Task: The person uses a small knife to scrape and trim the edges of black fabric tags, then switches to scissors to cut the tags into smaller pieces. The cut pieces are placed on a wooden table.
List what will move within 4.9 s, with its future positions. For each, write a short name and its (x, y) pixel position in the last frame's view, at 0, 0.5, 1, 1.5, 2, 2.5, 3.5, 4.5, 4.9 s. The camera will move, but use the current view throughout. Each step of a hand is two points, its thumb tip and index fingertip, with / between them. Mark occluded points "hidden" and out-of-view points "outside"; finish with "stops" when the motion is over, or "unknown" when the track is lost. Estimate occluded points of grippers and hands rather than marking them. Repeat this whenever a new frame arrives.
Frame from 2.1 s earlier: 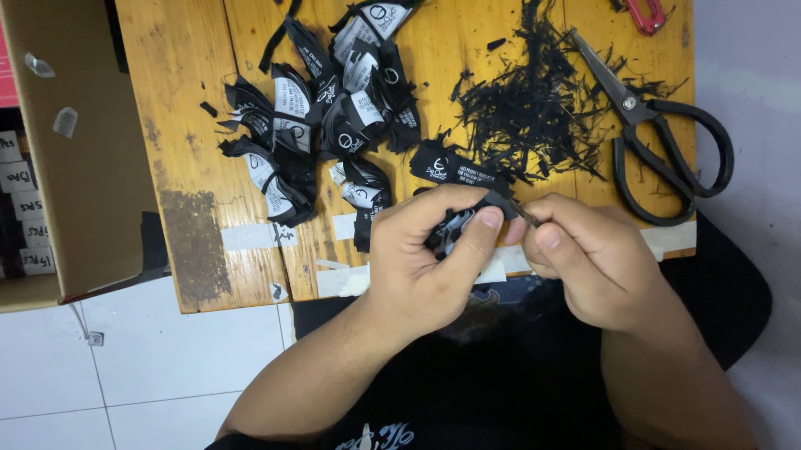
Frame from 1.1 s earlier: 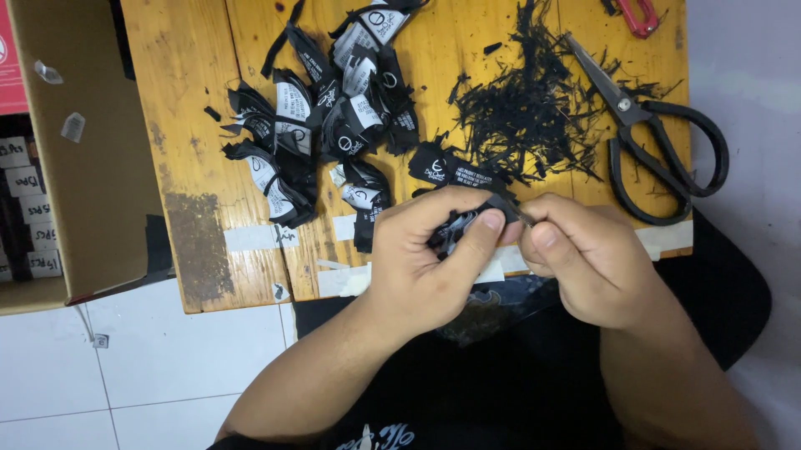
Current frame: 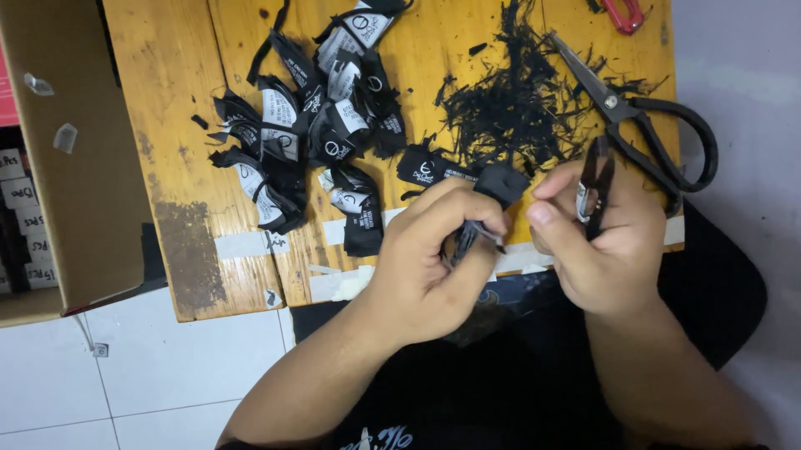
bundle of black fabric tags: (476, 219) (473, 217) (475, 201) (480, 206) (481, 204) (467, 212) (442, 216) stops
small black thread snips: (591, 195) (590, 210) (600, 213) (590, 214) (583, 211) (557, 197) (509, 210) stops
left hand: (487, 229)/(502, 233) (468, 236)/(505, 218) (470, 219)/(465, 180) (473, 220)/(477, 183) (474, 222)/(477, 181) (488, 213)/(484, 206) (467, 207)/(472, 197) stops
right hand: (535, 203)/(544, 194) (523, 202)/(534, 200) (522, 200)/(536, 208) (513, 205)/(528, 202) (508, 206)/(528, 205) (509, 199)/(507, 202) (523, 227)/(504, 234) stops

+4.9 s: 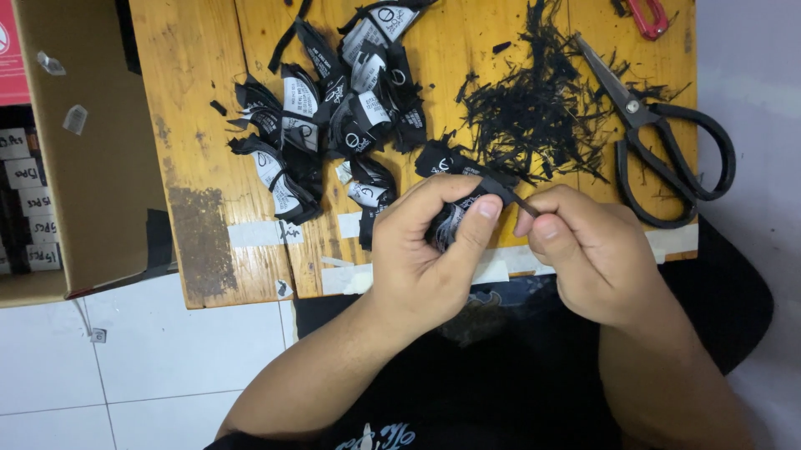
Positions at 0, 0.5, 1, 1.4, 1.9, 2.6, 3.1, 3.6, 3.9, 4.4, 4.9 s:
bundle of black fabric tags: (461, 211) (463, 217) (466, 216) (469, 218) (475, 221) (492, 216) (502, 219) (499, 207) (496, 207) (491, 206) (472, 202)
small black thread snips: (527, 207) (527, 209) (529, 209) (530, 212) (533, 211) (612, 203) (632, 186) (612, 217) (597, 215) (592, 221) (576, 204)
left hand: (491, 203)/(495, 194) (500, 208)/(503, 198) (502, 207)/(506, 201) (505, 211)/(510, 204) (512, 212)/(517, 209) (500, 230)/(504, 229) (506, 224)/(519, 233) (486, 215)/(491, 197) (482, 213)/(492, 194) (489, 208)/(506, 182) (491, 197)/(498, 191)
right hand: (539, 220)/(521, 231) (541, 222)/(522, 232) (540, 222)/(524, 235) (544, 224)/(521, 231) (545, 219)/(528, 229) (546, 200)/(564, 193) (575, 174)/(598, 170) (547, 199)/(555, 202) (542, 206)/(543, 196) (528, 206)/(538, 205) (593, 211)/(542, 203)

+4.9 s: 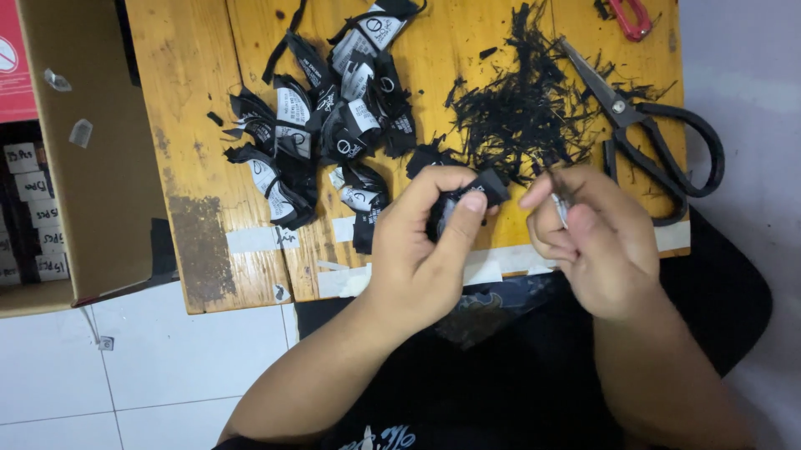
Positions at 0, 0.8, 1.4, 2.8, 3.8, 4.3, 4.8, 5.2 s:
bundle of black fabric tags: (458, 204) (451, 211) (448, 216) (442, 213) (445, 216) (449, 216) stops
small black thread snips: (559, 204) (518, 210) stops
right hand: (574, 209)/(527, 204) (529, 222)/(514, 241) (525, 222)/(517, 247) (524, 218)/(509, 235) stops

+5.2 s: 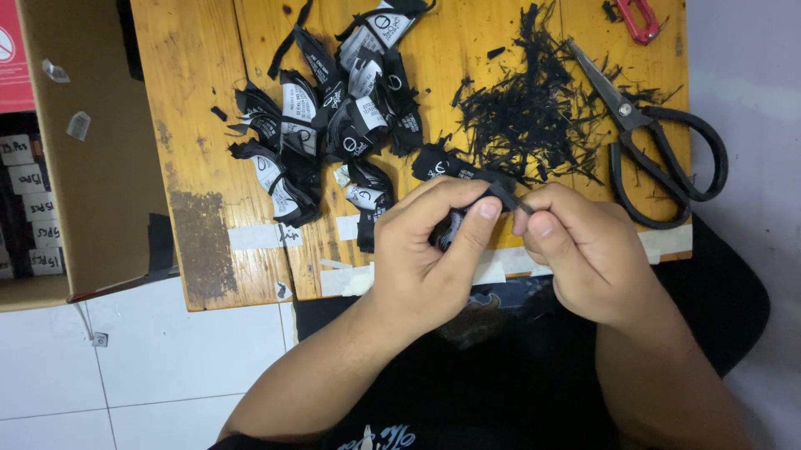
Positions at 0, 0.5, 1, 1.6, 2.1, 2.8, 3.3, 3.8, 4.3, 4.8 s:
bundle of black fabric tags: (459, 217) (464, 219) (464, 218) (467, 217) (483, 221) (487, 218) (488, 223) (483, 224) (463, 215) (468, 219)
small black thread snips: (523, 206) (525, 207) (527, 207) (585, 187) (606, 201) (588, 206) (591, 210) (602, 206) (544, 205) (537, 211)
left hand: (492, 204)/(501, 197) (500, 208)/(506, 202) (498, 205)/(507, 198) (492, 204)/(508, 204) (508, 216)/(512, 223) (518, 222)/(488, 213) (517, 230)/(508, 225) (517, 222)/(529, 214) (486, 203)/(499, 188) (497, 207)/(507, 196)
right hand: (534, 218)/(520, 237) (535, 218)/(522, 237) (538, 216)/(522, 239) (556, 195)/(550, 197) (543, 202)/(558, 207) (529, 210)/(540, 210) (526, 211)/(538, 205) (535, 205)/(542, 200) (561, 224)/(524, 215) (542, 224)/(521, 217)

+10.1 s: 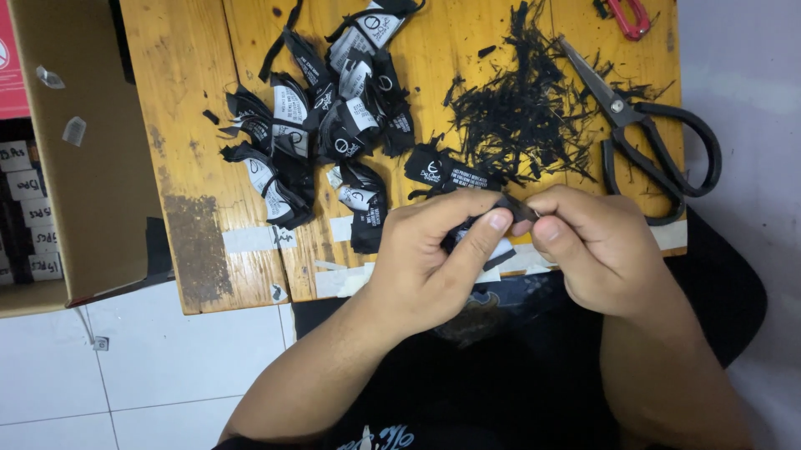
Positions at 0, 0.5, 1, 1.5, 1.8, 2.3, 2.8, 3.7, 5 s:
bundle of black fabric tags: (468, 229) (470, 231) (485, 225) (489, 227) (497, 217) (478, 210) (472, 209) (457, 215) (450, 218)
small black thread snips: (528, 212) (527, 210) (582, 195) (583, 198) (601, 203) (578, 203) (568, 203) (545, 201) (519, 208)
left hand: (505, 218)/(512, 221) (510, 222)/(521, 214) (528, 232)/(517, 218) (539, 246)/(508, 247) (507, 231)/(508, 196) (490, 204)/(504, 211) (495, 214)/(498, 200) (485, 208)/(490, 192) (482, 209)/(491, 199)
right hand: (537, 222)/(519, 229) (540, 218)/(526, 227) (538, 198)/(533, 177) (531, 203)/(548, 215) (542, 203)/(547, 202) (523, 220)/(537, 193) (547, 217)/(523, 201) (557, 209)/(516, 213) (534, 221)/(513, 235)

